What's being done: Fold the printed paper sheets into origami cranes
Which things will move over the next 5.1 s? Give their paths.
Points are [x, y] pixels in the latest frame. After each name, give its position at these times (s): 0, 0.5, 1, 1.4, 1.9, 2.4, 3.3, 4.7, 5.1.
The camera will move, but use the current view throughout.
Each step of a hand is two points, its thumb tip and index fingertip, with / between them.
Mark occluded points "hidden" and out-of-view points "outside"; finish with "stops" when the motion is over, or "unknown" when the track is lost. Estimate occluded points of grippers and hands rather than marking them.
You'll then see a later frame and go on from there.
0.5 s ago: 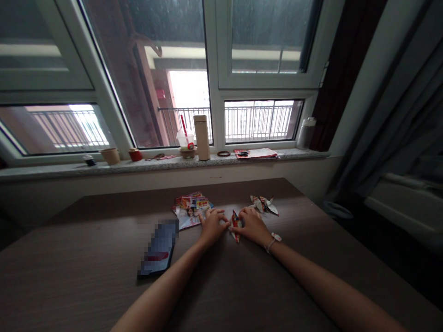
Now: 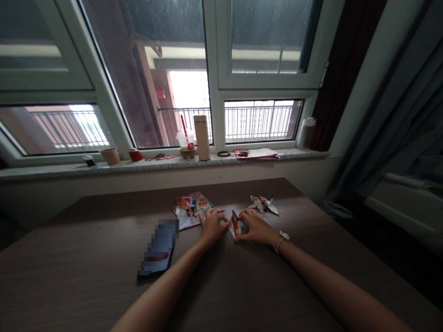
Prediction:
partly folded printed paper: [235, 226] [237, 229] [239, 231] [237, 227] [236, 229] [236, 231] [238, 233] stops
right hand: [236, 243]/[238, 223] [237, 217]/[235, 216] [237, 215]/[237, 218] [239, 219]/[239, 221] [238, 223]/[238, 223] [237, 225]/[236, 224] [238, 222]/[238, 222] stops

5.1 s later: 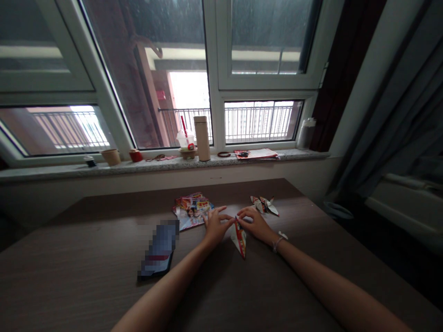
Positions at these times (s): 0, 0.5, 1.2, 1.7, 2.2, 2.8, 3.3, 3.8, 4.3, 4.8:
partly folded printed paper: [239, 237] [238, 240] [237, 238] [235, 229] stops
left hand: [233, 219]/[233, 221] [234, 221]/[234, 222] [231, 218]/[232, 218] [229, 218]/[229, 217] [228, 229]/[229, 228] [231, 226]/[231, 225] [232, 225]/[233, 221] [230, 227]/[232, 223] [230, 228]/[232, 227] [237, 238]/[233, 224]
right hand: [238, 219]/[239, 222] [237, 222]/[237, 224] [236, 226]/[237, 226] [237, 224]/[238, 224] [241, 227]/[240, 229] [237, 225]/[238, 223] [237, 224]/[237, 222] [240, 224]/[236, 222] [240, 229]/[236, 224] [238, 237]/[237, 226]

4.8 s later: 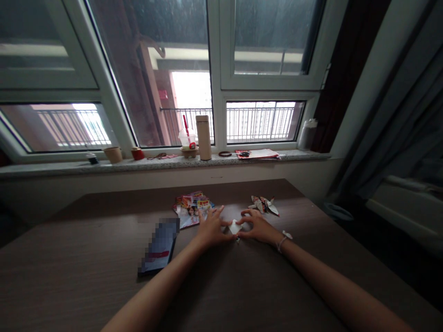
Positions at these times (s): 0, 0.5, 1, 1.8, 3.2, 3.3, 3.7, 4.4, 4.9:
left hand: [236, 237]/[233, 223] [234, 236]/[232, 223] [232, 231]/[232, 222] [226, 220]/[225, 220] [230, 222]/[229, 223] [230, 220]/[227, 224] [229, 226]/[230, 224] [229, 226]/[230, 223] [232, 228]/[231, 223]
right hand: [238, 236]/[237, 225] [238, 242]/[237, 225] [238, 231]/[237, 222] [238, 227]/[238, 224] [238, 229]/[234, 222] [238, 228]/[235, 222] [238, 228]/[235, 222] stops

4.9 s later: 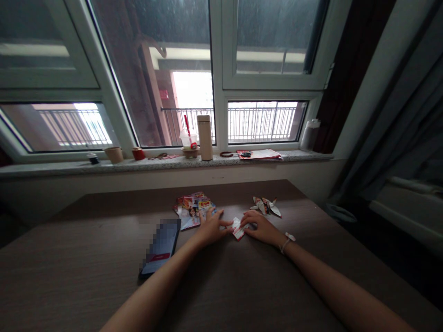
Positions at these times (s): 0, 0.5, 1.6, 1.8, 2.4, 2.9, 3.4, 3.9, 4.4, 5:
right hand: [244, 229]/[240, 229] [243, 230]/[242, 231] [242, 227]/[240, 226] [243, 228]/[242, 230] [241, 222]/[241, 223] stops

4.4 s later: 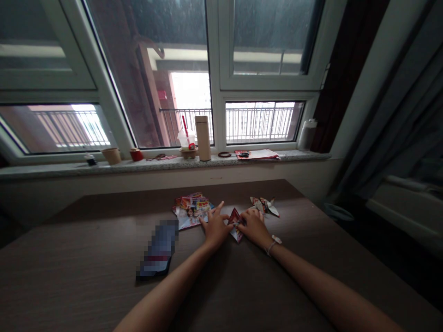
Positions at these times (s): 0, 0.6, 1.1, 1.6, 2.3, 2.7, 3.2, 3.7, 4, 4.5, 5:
left hand: [231, 225]/[232, 222] [231, 224]/[232, 223] [231, 226]/[231, 224] [230, 224]/[232, 222] [231, 225]/[232, 223] [235, 233]/[230, 221] [235, 233]/[231, 223] [235, 233]/[231, 224] [235, 233]/[231, 223] [237, 236]/[233, 225] [239, 240]/[236, 227]

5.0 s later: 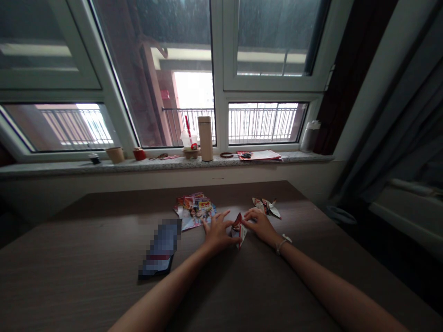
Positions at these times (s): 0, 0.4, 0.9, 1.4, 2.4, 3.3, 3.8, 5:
left hand: [240, 240]/[237, 228] [241, 241]/[238, 228] [241, 242]/[239, 229] [242, 242]/[239, 230] [240, 238]/[236, 226] [237, 233]/[232, 222] [235, 225]/[234, 220] [231, 226]/[233, 226]

